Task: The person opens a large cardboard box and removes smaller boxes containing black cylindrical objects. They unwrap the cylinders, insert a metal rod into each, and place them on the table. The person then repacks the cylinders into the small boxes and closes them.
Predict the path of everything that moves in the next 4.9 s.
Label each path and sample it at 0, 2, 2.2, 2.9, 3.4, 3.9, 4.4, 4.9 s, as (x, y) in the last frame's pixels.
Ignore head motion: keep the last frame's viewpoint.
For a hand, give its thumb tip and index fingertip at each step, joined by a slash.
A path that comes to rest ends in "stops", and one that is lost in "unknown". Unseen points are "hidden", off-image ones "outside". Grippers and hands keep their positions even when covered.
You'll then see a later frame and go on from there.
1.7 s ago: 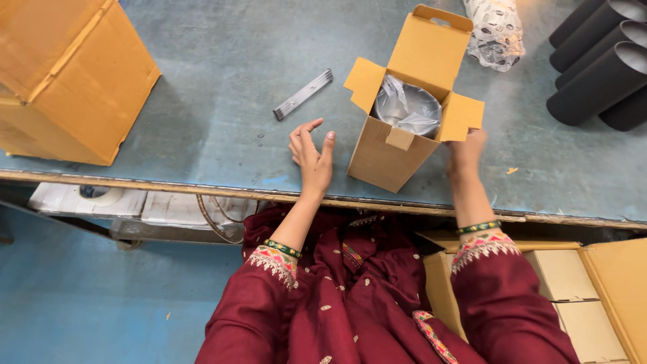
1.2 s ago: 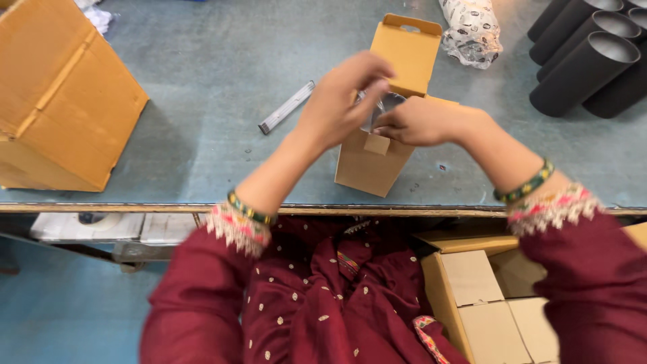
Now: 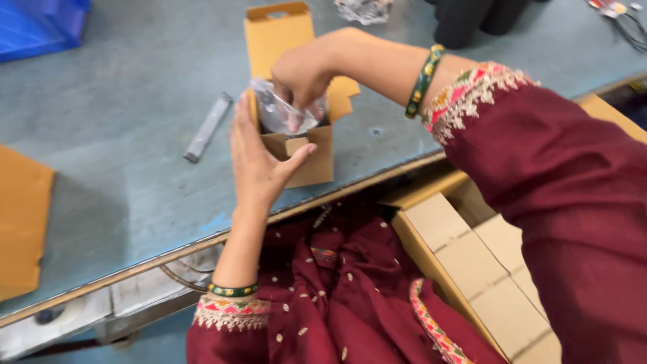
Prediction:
small brown cardboard box: (295, 131) (298, 134) (298, 134) (315, 117) (312, 123) (305, 123) (309, 115) (309, 110)
black metal cylinder: (289, 111) hidden (421, 71) (429, 68) stops
clear plastic bag: (287, 107) (316, 109) (328, 117) (319, 103) hidden hidden hidden hidden
left hand: (315, 146)/(244, 92) (296, 144)/(298, 135) (308, 154)/(310, 146) (308, 119)/(271, 76) (339, 143)/(318, 106) (318, 152)/(286, 111) (317, 136)/(304, 123) (321, 124)/(301, 111)

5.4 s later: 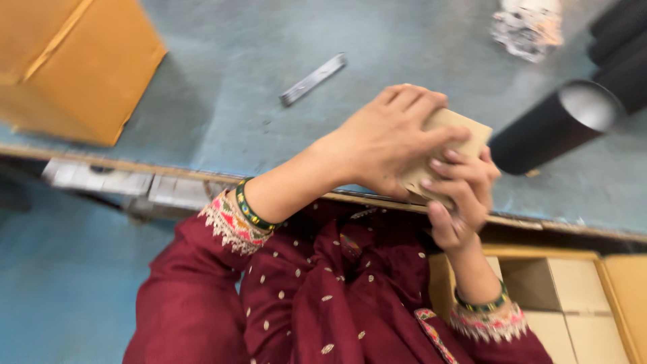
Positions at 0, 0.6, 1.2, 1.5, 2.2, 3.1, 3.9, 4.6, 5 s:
small brown cardboard box: (445, 152) (219, 32) (220, 21) stops
black metal cylinder: (554, 127) (554, 127) (554, 127) (554, 127) (545, 151) (479, 168) (460, 186) (448, 189) (441, 190)
flat metal bar with two pins: (312, 80) (312, 80) (325, 70) (319, 87) (330, 99) (363, 132) (430, 147) (426, 174) (424, 170)
round metal disc with holes: hidden hidden hidden hidden hidden (472, 125) (432, 171) (408, 171) (399, 173)
left hand: (409, 188)/(457, 128) (242, 71)/(177, 46) (338, 91)/(330, 72) (317, 96)/(309, 84) (321, 113)/(329, 92) (364, 130)/(359, 120) (408, 171)/(416, 139) (401, 187)/(416, 158) (404, 181)/(400, 141)
right hand: (433, 204)/(433, 179) (416, 146)/(430, 129) (409, 148)/(413, 141) (516, 116)/(534, 98) (530, 163)/(574, 135) (530, 195)/(505, 176) (518, 214)/(508, 173) (501, 211)/(497, 172) (494, 206)/(488, 167)

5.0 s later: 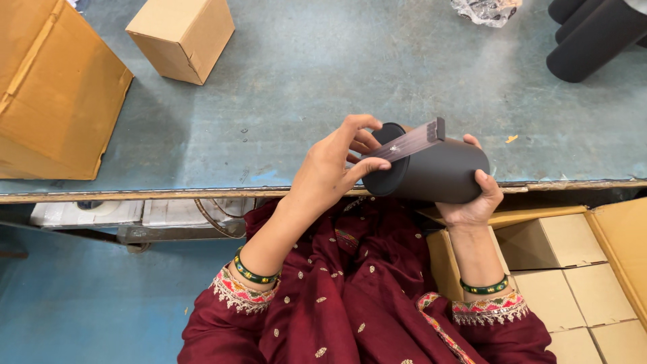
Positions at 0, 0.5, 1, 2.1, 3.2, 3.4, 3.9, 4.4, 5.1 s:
black metal cylinder: (429, 167) (426, 162) (428, 147) (414, 149) (512, 124) (523, 116) (618, 104) outside outside
flat metal bar with two pins: (399, 147) (373, 165) (367, 144) (338, 126) (296, 113) (306, 112) (324, 107) (330, 110) (317, 112)
round metal disc with holes: (384, 157) (379, 155) (379, 133) hidden (319, 41) stops
left hand: (387, 163)/(376, 124) (361, 142)/(364, 131) (364, 120)/(361, 109) (331, 116)/(348, 124) (286, 113)/(297, 106) (297, 114)/(306, 108) (317, 113)/(322, 110) (325, 111)/(327, 109) (294, 122)/(271, 97)
right hand: (479, 173)/(469, 137) (477, 172)/(470, 132) (468, 163)/(472, 127) (419, 184)/(451, 142) (507, 123)/(535, 75) (518, 114)/(555, 82) (598, 104)/(633, 96) (544, 107)/(580, 86) (553, 268)/(571, 259)

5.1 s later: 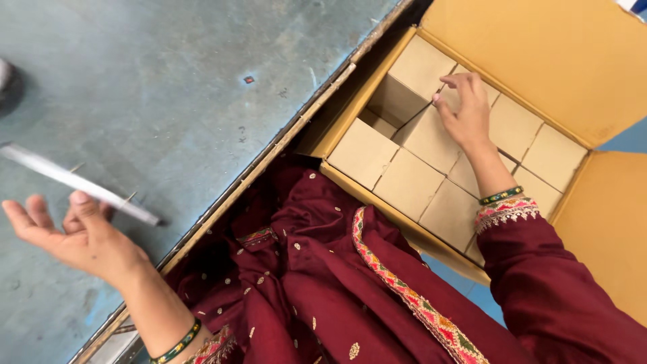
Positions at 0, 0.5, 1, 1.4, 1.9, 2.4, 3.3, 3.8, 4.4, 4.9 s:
small brown cardboard box: (414, 73) (414, 73) (419, 76) (368, 71) (157, 105) (165, 90) (205, 88) (197, 72) (198, 102) (196, 101)
flat metal bar with two pins: (83, 184) (98, 184) stops
left hand: (83, 204)/(18, 206) (90, 197)/(33, 202) (119, 167)/(63, 170) (119, 164)/(66, 166) (121, 171)/(76, 169) (114, 176)/(77, 174) (208, 56)/outside outside (175, 56)/(158, 34) (163, 66)/(129, 20)
right hand: (435, 97)/(443, 78) (395, 70)/(425, 30) (412, 93)/(426, 23) (407, 88)/outside (162, 57)/outside (223, 130)/(219, 36) (218, 131)/(248, 43) (219, 129)/(255, 58) (214, 10)/outside (214, 50)/outside

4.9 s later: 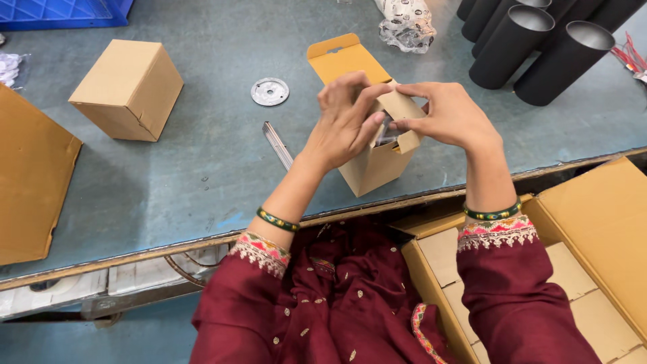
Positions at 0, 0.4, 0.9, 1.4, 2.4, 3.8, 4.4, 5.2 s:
small brown cardboard box: (376, 144) (383, 139) (378, 146) (368, 154) (366, 153) (370, 149) (375, 142) (375, 126)
black metal cylinder: hidden (376, 120) (376, 120) (376, 120) (376, 120) (369, 108) (411, 104) (466, 99)
clear plastic bag: (384, 131) (384, 131) (370, 128) (368, 129) (370, 119) (379, 92) stops
left hand: (378, 119)/(380, 94) (385, 167)/(340, 133) (379, 165)/(331, 125) (364, 172)/(315, 118) (323, 95)/(353, 63) (376, 169)/(329, 109) (376, 170)/(330, 111) (365, 143)/(327, 62)
right hand: (399, 128)/(405, 89) (427, 107)/(413, 95) (383, 128)/(373, 115) (361, 139)/(358, 129) (399, 123)/(396, 109) (374, 136)/(379, 129) unknown

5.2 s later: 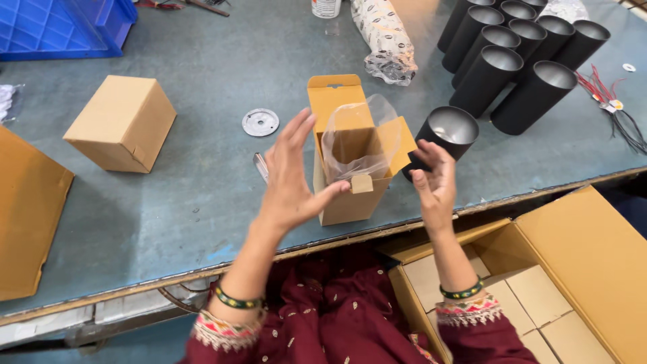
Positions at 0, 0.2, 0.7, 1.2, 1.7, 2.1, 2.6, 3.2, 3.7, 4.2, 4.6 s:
small brown cardboard box: (354, 174) (352, 175) (331, 180) (328, 180) (331, 178) (332, 173) (318, 171) (328, 172) (334, 170) (329, 163) (330, 178)
clear plastic bag: (360, 136) (367, 149) (338, 163) hidden hidden hidden hidden hidden hidden hidden hidden
left hand: (346, 187)/(309, 119) (338, 161)/(373, 98) (336, 144)/(333, 142) (316, 179)/(322, 185) (323, 156)/(319, 120) (350, 194)/(342, 163) (333, 208)/(326, 192) (328, 208)/(329, 200) (337, 192)/(306, 164) (346, 172)/(315, 151) (378, 182)/(348, 135)
right hand: (415, 171)/(429, 142) (388, 193)/(405, 140) (330, 203)/(369, 147) (319, 211)/(355, 153) (322, 208)/(348, 159) (379, 126)/(367, 116) (333, 177)/(327, 158) (335, 190)/(323, 182) (332, 204)/(328, 178) (338, 178)/(332, 166) (336, 205)/(336, 194)

